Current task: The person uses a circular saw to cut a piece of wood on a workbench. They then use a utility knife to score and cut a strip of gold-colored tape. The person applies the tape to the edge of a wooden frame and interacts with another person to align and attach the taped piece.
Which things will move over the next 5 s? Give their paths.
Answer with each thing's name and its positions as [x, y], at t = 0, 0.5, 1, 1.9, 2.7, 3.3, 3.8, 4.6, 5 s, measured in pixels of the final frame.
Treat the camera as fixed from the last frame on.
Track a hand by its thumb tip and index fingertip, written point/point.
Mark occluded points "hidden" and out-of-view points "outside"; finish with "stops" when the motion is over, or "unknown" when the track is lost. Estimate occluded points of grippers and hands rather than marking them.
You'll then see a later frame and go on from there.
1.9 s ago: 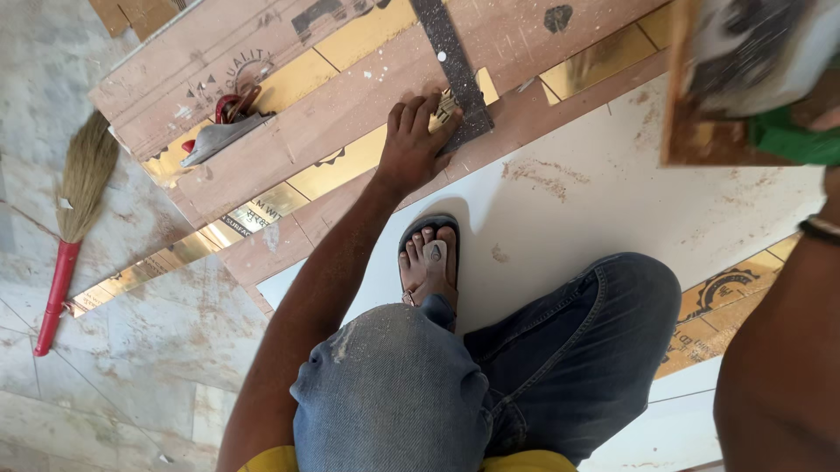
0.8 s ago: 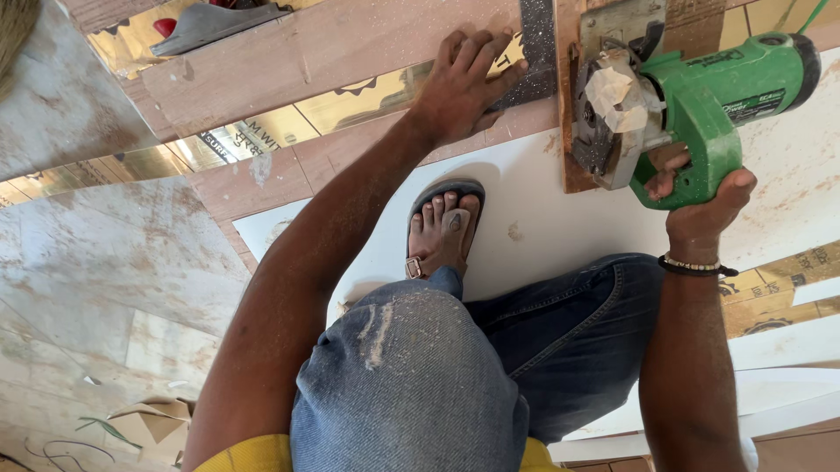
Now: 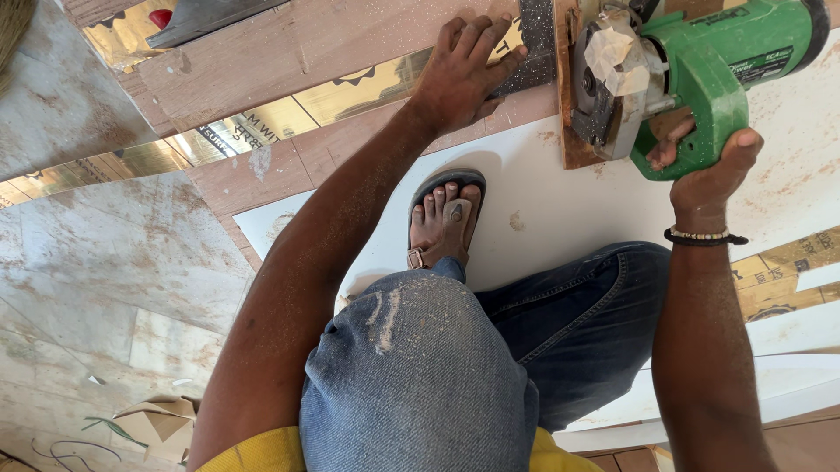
green circular saw with wooden base: [663, 72] [666, 61] [668, 56] [667, 54] [667, 51] [667, 48] [666, 46] stops
right hand: [764, 145]/[680, 150] [765, 132]/[682, 140] [768, 120]/[683, 132] [770, 114]/[681, 126] [770, 107]/[681, 117] [772, 104]/[684, 110] [775, 97]/[683, 105] [777, 86]/[686, 95] [777, 82]/[685, 90]

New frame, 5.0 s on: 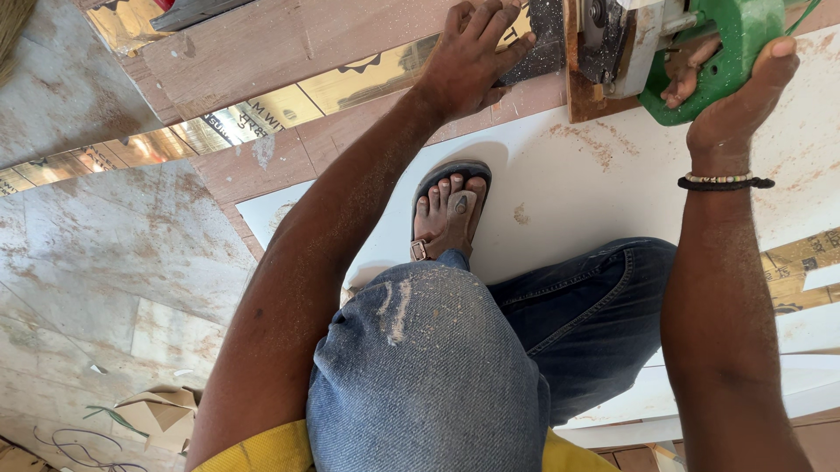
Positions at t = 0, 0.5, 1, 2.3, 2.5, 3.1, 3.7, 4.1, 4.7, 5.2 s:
green circular saw with wooden base: [680, 28] [680, 27] [679, 25] [782, 168] [793, 166] [838, 153] stops
dark metal try square: [547, 26] [547, 26] [547, 26] [547, 26] [547, 26] [547, 26] outside [756, 29] outside outside
long plywood plank: [387, 20] [387, 20] [387, 20] [387, 20] [387, 20] [387, 20] [387, 20] outside outside outside
left hand: [506, 93]/[531, 35] [507, 93]/[531, 36] [506, 94]/[531, 35] [503, 96]/[532, 36] [508, 93]/[534, 31] [507, 93]/[532, 36] [519, 91]/[522, 13] outside outside outside
right hand: [791, 70]/[696, 79] [794, 64]/[698, 73] [795, 60]/[699, 66] [781, 204]/[776, 217] [786, 223]/[798, 215] [779, 236]/[763, 206] [548, 74]/[549, 82] [712, 86]/[704, 95] [570, 35]/outside outside

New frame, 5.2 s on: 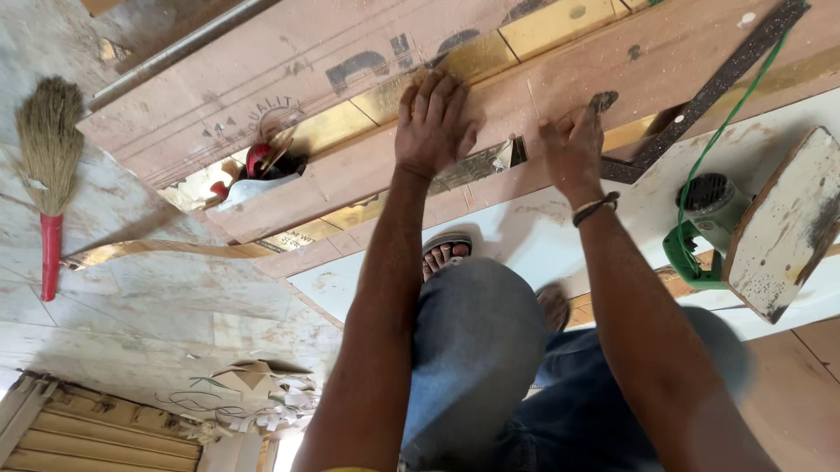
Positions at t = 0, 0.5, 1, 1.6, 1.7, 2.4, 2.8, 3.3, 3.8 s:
long gold laminate strip: [299, 236] [299, 236] [273, 258] outside outside outside outside outside [396, 309]
long plywood plank: [558, 94] [557, 118] [601, 305] stops
left hand: [474, 123]/[461, 86] [470, 152]/[458, 111] [429, 213]/[404, 185] outside outside outside outside outside [451, 363]/[432, 362]
right hand: [533, 128]/[564, 125] [555, 118]/[573, 115] [638, 140]/[636, 111] outside outside unknown

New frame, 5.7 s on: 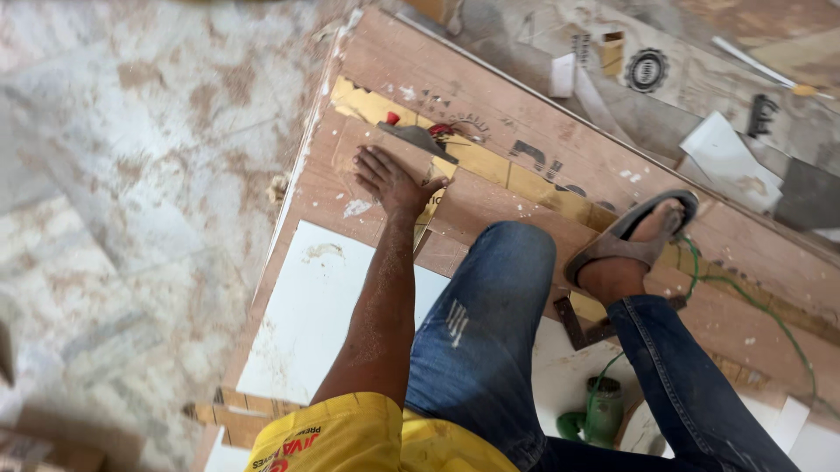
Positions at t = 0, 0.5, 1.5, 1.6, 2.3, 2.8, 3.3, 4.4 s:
long gold laminate strip: [423, 233] [361, 289] [344, 328] [346, 327] [345, 323] [337, 320] [342, 319] [344, 325]
hand plane with red knob: [423, 139] [423, 139] [448, 150] [450, 153] [464, 157] [444, 148] [432, 130] [456, 153]
left hand: [446, 181]/[369, 149] [450, 178]/[369, 147] [411, 170]/[372, 172] [405, 166]/[372, 169] [401, 155]/[374, 164] [399, 153]/[367, 162] [403, 154]/[372, 161] [407, 155]/[377, 163]
right hand: [798, 237]/[796, 219] [473, 111]/[463, 93] [459, 152]/[456, 147] [453, 148]/[457, 145] [466, 144]/[471, 140] [443, 134]/[446, 133] [435, 119]/[445, 124] [449, 140]/[451, 138]

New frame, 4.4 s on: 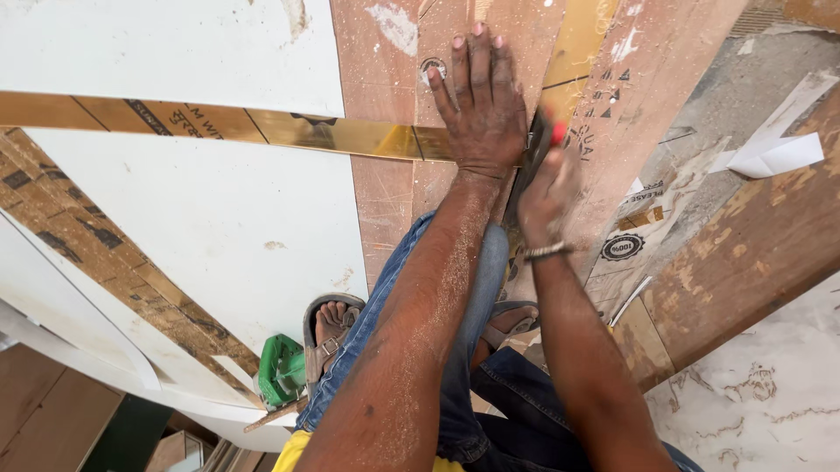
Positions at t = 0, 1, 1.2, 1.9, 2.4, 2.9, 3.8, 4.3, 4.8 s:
hand plane with red knob: [538, 157] [550, 110] [529, 176] [547, 126] [546, 136] [548, 123] [531, 166] [548, 121] [543, 140]
left hand: [518, 82]/[495, 37] [513, 84]/[498, 41] [511, 77]/[497, 35] [517, 77]/[502, 34] [517, 78]/[502, 35] [518, 76]/[504, 33] [517, 75]/[504, 35] [517, 80]/[510, 40] [519, 77]/[513, 34]
right hand: [560, 147]/[553, 133] [569, 121]/[559, 117] [554, 154]/[550, 140] [575, 118]/[575, 102] [568, 131]/[552, 133] [565, 124]/[553, 129] [560, 139]/[554, 123] [565, 129]/[568, 118] [568, 131]/[564, 124]

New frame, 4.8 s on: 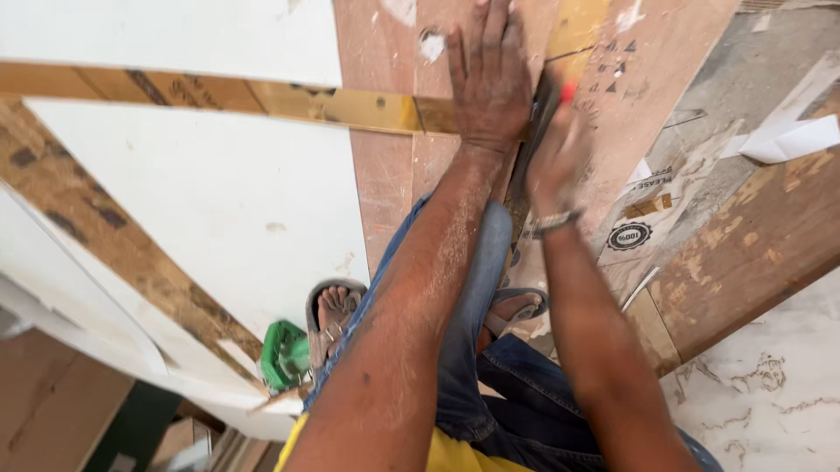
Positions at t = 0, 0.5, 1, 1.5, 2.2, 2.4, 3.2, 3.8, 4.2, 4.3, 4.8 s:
long gold laminate strip: [186, 90] [180, 92] [184, 100] [179, 100] [182, 137] [130, 140] outside hidden hidden hidden hidden
hand plane with red knob: [543, 118] [527, 150] [528, 155] [567, 48] [583, 23] [583, 23] [583, 23] hidden hidden hidden hidden
left hand: [518, 54]/[512, 7] [515, 54]/[505, 8] [516, 58]/[507, 12] [517, 54]/[510, 7] [445, 149]/[435, 87] [413, 148]/[413, 119] outside unknown
right hand: [568, 108]/[565, 103] [553, 129]/[551, 103] [554, 132]/[557, 113] [611, 16]/[614, 8] [586, 292]/[588, 285] [576, 317]/[575, 305] outside unknown

